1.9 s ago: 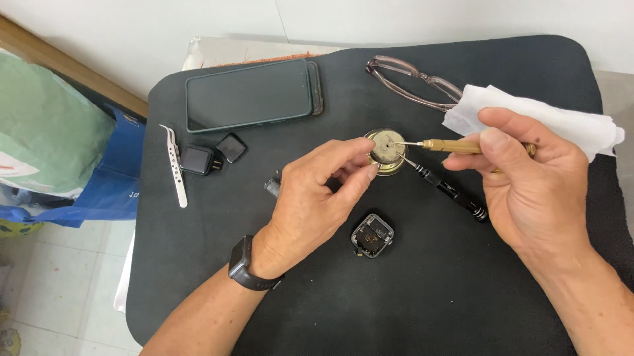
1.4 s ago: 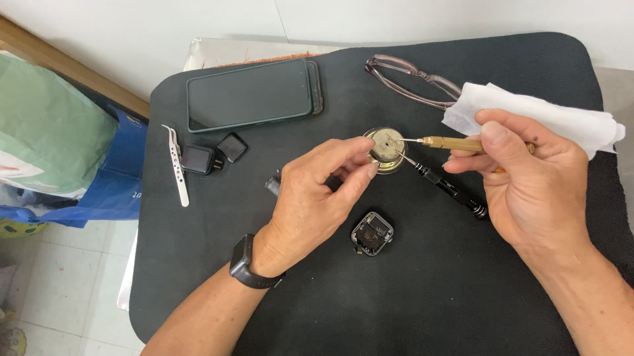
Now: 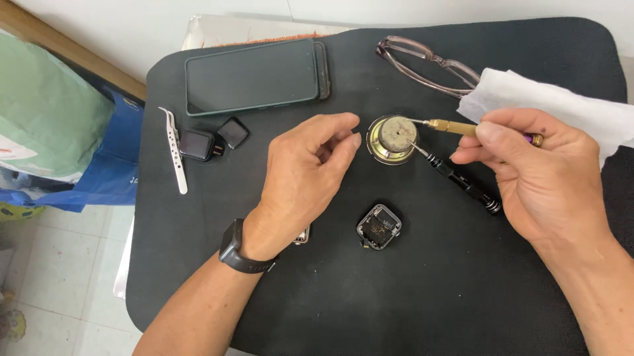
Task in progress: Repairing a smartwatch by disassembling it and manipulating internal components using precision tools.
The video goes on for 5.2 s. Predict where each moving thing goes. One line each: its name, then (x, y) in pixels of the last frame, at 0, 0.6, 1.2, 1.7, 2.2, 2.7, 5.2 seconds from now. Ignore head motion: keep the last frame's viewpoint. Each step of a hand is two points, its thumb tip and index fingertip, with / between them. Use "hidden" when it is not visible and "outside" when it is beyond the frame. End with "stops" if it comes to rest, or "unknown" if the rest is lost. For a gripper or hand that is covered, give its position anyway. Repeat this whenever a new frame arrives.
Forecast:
gold precision screwdriver with purple band: (474, 131) (474, 135) (492, 122) (481, 133) (469, 132) (489, 129) (513, 202)
open gold smartwatch case: (300, 233) (300, 233) (300, 233) (300, 233) (300, 233) (300, 233) (300, 278)
left hand: (353, 138)/(360, 126) (398, 130)/(398, 122) (388, 119)/(378, 138) (381, 131)/(394, 117) (342, 121)/(353, 124) (313, 126)/(323, 132) (290, 273)/(298, 256)
right hand: (482, 128)/(484, 124) (480, 129)/(478, 136) (505, 113)/(501, 121) (492, 127)/(494, 105) (480, 126)/(479, 108) (497, 120)/(505, 123) (519, 201)/(517, 212)

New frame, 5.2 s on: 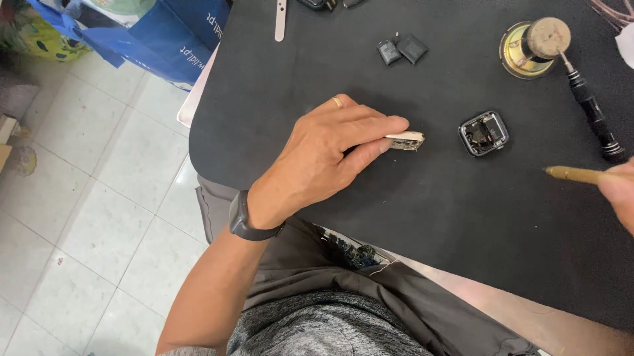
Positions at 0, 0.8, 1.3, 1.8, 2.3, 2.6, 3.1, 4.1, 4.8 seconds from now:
gold precision screwdriver with purple band: (592, 177) (446, 179) (447, 176) (448, 172) (449, 167) (456, 172) (451, 174) (479, 167) (480, 167)
open gold smartwatch case: (404, 140) (398, 142) (394, 131) (391, 129) (403, 137) (405, 140) (404, 140) (404, 131) (396, 137)
left hand: (386, 139)/(405, 121) (379, 139)/(399, 127) (372, 129)/(388, 114) (372, 126)/(388, 115) (386, 137)/(402, 124) (385, 143)/(406, 131) (386, 141)/(406, 130) (387, 128)/(402, 112) (381, 154)/(402, 105)
right hand: (601, 177)/(590, 189) (455, 177)/(458, 184) (457, 181)/(460, 179) (462, 170)/(462, 175) (466, 163)/(460, 160) (471, 165)/(468, 163) (465, 170)/(466, 167) (504, 145)/(498, 137) (500, 145)/(496, 141)

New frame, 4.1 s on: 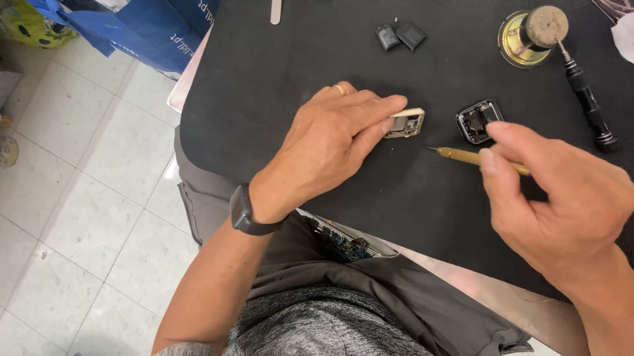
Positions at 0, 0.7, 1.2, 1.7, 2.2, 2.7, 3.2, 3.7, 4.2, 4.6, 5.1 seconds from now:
gold precision screwdriver with purple band: (478, 159) (479, 159) (484, 160) (472, 177) (466, 183) (456, 183) (449, 186) (486, 197) (450, 200) (455, 193) (456, 191)
open gold smartwatch case: (403, 123) (397, 129) (400, 143) (402, 143) (408, 158) (405, 164) (400, 161) (402, 158) (446, 144) (448, 144) (452, 146)
left hand: (387, 119)/(402, 103) (379, 146)/(403, 96) (391, 169)/(397, 103) (396, 165)/(401, 105) (391, 159)/(414, 138) (387, 163)/(404, 143) (381, 164)/(399, 142) (389, 155)/(393, 146) (425, 141)/(432, 144) (420, 152)/(434, 119) (422, 149)/(439, 130)
right hand: (503, 137)/(498, 130) (500, 137)/(497, 133) (507, 141)/(503, 128) (493, 169)/(489, 157) (486, 182)/(482, 162) (474, 181)/(471, 160) (458, 195)/(464, 173) (491, 161)/(478, 140) (457, 161)/(439, 157) (463, 154)/(446, 166) (467, 150)/(450, 169)

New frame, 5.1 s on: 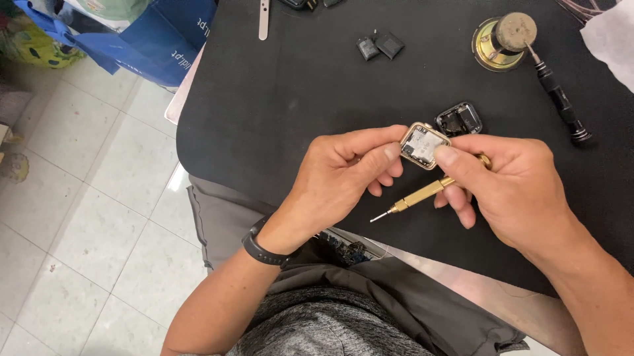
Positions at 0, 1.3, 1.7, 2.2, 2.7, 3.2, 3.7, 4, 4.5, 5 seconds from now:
gold precision screwdriver with purple band: (432, 189) (438, 185) (529, 165) (518, 158) (514, 153) (514, 156) outside outside (607, 42) (599, 44)
open gold smartwatch case: (424, 146) (414, 148) (396, 142) (392, 139) (390, 135) (396, 139) (394, 137) stops
left hand: (395, 150)/(411, 132) (399, 150)/(408, 137) (378, 141)/(387, 127) (375, 140)/(385, 122) (376, 132)/(383, 123) (382, 146)/(383, 136) (382, 140)/(380, 140) (382, 137)/(381, 140) stops
right hand: (439, 150)/(426, 169) (442, 162)/(431, 151) (541, 142)/(529, 123) (500, 152)/(511, 110) (490, 150)/(500, 109) (492, 155)/(495, 118) outside outside (619, 23)/outside (609, 24)/outside

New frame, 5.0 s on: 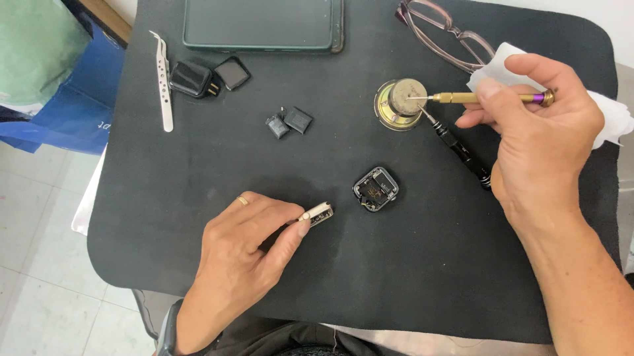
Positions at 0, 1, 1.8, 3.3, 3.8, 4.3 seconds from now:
gold precision screwdriver with purple band: (480, 98) (482, 140) (473, 171) (471, 201) (451, 221) (453, 233)
left hand: (304, 219)/(302, 223) (299, 223)/(299, 226) (296, 214)/(301, 215) (340, 209)/(344, 221) (329, 213)/(330, 257) (335, 215)/(331, 257)
right hand: (482, 82)/(507, 65) (496, 130)/(492, 107) (487, 156)/(485, 137) (469, 181)/(502, 163) (459, 207)/(488, 187) (454, 215)/(486, 198)

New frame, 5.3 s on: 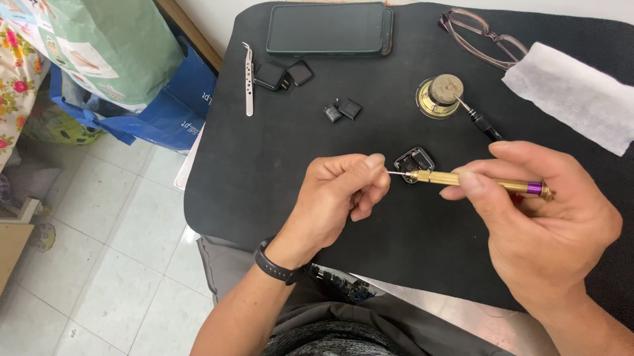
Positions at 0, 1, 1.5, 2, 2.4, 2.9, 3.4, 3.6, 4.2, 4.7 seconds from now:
gold precision screwdriver with purple band: (470, 181) (450, 209) (414, 200) (391, 197) (389, 198) (388, 197) (386, 196) (384, 197) (379, 198) (374, 195)
left hand: (379, 157)/(382, 191) (348, 186)/(346, 176) (345, 192)/(352, 177) (342, 189)/(348, 176) (340, 188)/(347, 177) stops
right hand: (467, 168)/(495, 149) (446, 203)/(462, 177) (408, 193)/(405, 177) (379, 182)/(377, 170) (375, 179)/(373, 172) (378, 176)/(372, 176) (374, 175)/(370, 177) (371, 177)/(369, 177) (362, 190)/(369, 182) (364, 188)/(361, 181)

